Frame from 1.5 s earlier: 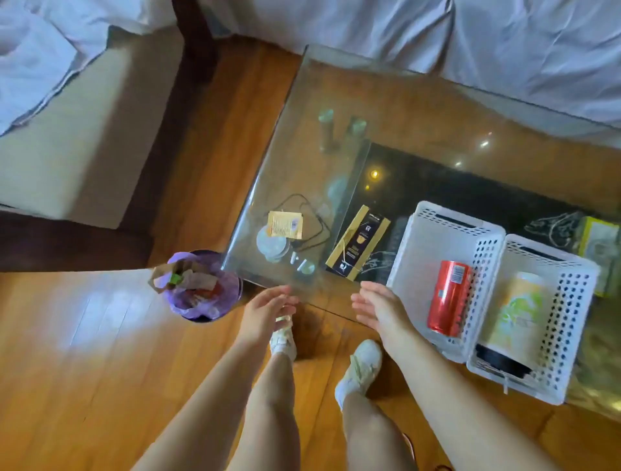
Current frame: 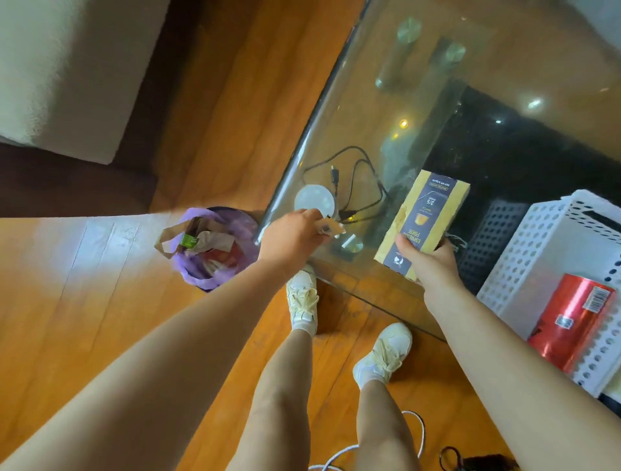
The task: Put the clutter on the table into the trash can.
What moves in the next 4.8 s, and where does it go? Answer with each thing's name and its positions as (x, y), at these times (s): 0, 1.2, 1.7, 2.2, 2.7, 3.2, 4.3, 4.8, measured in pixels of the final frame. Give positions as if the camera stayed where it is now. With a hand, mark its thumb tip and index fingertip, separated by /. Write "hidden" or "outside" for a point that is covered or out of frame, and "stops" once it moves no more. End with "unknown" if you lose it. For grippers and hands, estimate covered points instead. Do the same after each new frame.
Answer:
black and gold box: (423, 223) (240, 262) stops
red soda can: (572, 320) (572, 320) (572, 320) (572, 320) (558, 318) outside (175, 296) (203, 263)
paper cup with black lid: outside outside outside outside outside outside (235, 288) (245, 249)
left hand: (325, 229)/(317, 220) (191, 279)/(190, 265) (466, 298)/(479, 283) (591, 346)/(542, 295) (573, 338)/(531, 302) outside/(613, 323) (168, 294)/(177, 299) (192, 264)/(202, 271)
right hand: (396, 235)/(423, 236) (259, 281)/(264, 263) (524, 327)/(523, 315) outside outside outside (209, 282)/(233, 286) (237, 247)/(260, 250)

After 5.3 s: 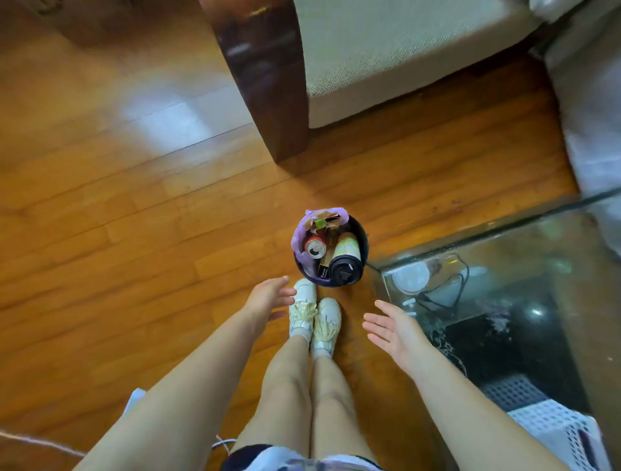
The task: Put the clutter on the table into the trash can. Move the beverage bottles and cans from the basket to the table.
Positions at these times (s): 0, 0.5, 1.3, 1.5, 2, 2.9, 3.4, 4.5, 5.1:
left hand: (285, 277)/(291, 281) (172, 416)/(187, 410) outside outside outside outside outside outside outside
right hand: (377, 305)/(373, 303) (355, 366)/(357, 369) outside outside outside outside outside outside outside

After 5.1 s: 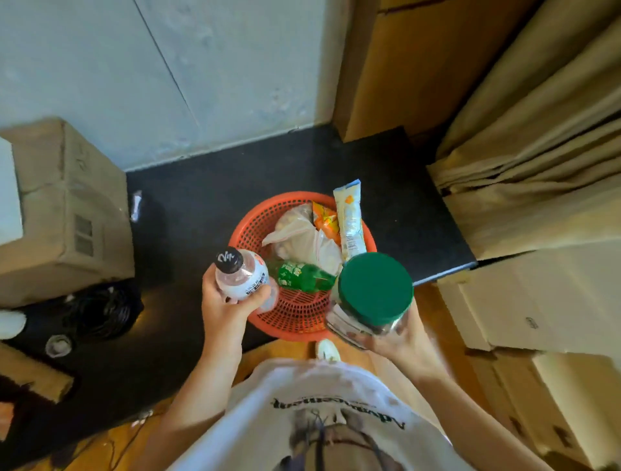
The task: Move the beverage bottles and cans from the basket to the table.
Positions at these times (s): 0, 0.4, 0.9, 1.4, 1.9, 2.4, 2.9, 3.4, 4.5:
pink and white bottle with black cap: (244, 279) (303, 331) outside hidden hidden hidden hidden hidden hidden
nut jar with green lid: (369, 301) (411, 426) outside hidden hidden hidden hidden hidden hidden
left hand: (269, 292)/(238, 258) (317, 344)/(315, 282) outside unknown
right hand: (355, 345)/(377, 284) (404, 439)/(414, 400) outside unknown

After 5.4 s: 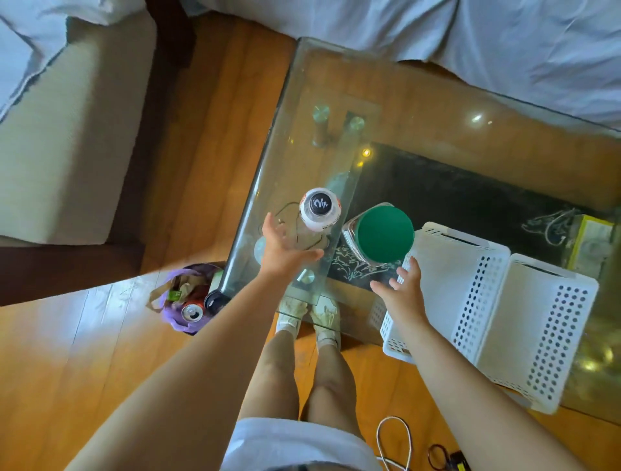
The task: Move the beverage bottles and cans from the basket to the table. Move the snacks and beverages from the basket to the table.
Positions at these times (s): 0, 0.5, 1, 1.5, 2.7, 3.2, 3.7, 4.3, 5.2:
left hand: (322, 252)/(274, 213) (206, 412)/(199, 405) outside outside outside outside outside outside outside
right hand: (371, 279)/(404, 254) (359, 335)/(346, 328) outside outside outside outside outside outside outside

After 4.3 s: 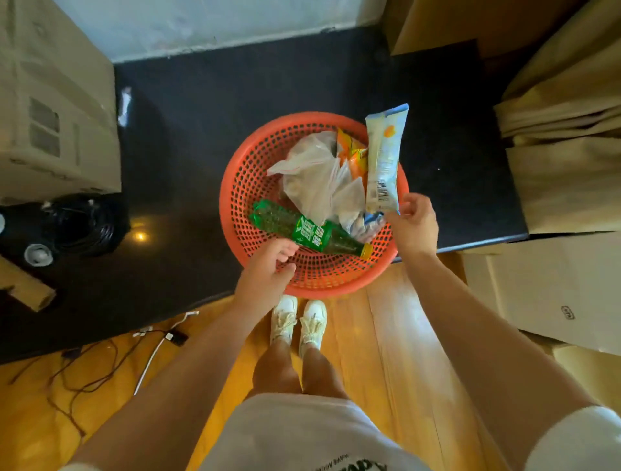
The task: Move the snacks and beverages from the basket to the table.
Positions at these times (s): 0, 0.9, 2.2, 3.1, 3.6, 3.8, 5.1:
green Sprite bottle: (308, 231) (306, 235) outside outside hidden hidden outside
long light blue snack pack: (384, 163) (389, 166) outside outside hidden hidden outside
left hand: (292, 265)/(299, 248) (294, 246)/(298, 210) outside outside unknown
right hand: (388, 211)/(398, 199) (371, 186)/(396, 172) outside outside unknown

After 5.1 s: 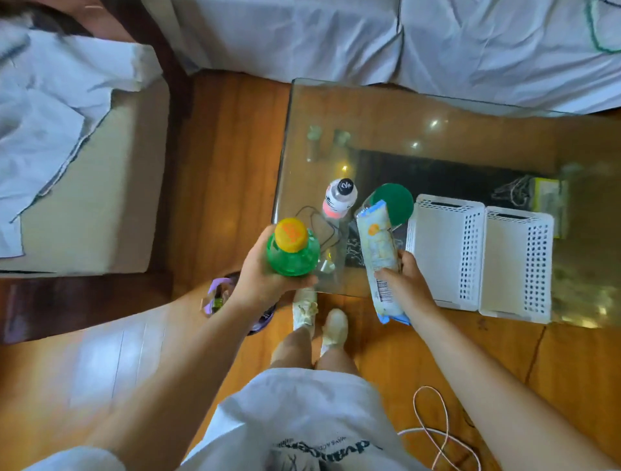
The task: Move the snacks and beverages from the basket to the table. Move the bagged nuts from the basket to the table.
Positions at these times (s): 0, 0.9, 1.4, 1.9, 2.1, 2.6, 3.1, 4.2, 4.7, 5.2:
green Sprite bottle: (292, 249) (320, 246) (319, 250) (319, 250) (319, 250) hidden hidden hidden hidden hidden
long light blue snack pack: (382, 262) (359, 238) (358, 251) (354, 254) (354, 254) hidden hidden hidden hidden hidden
left hand: (316, 285)/(299, 240) (335, 260)/(321, 229) (320, 271)/(290, 255) (246, 384)/(242, 374) outside outside outside unknown
right hand: (374, 270)/(382, 252) (364, 263)/(368, 237) (365, 272)/(375, 248) (357, 306)/(352, 299) (304, 347)/(302, 341) outside outside outside outside outside

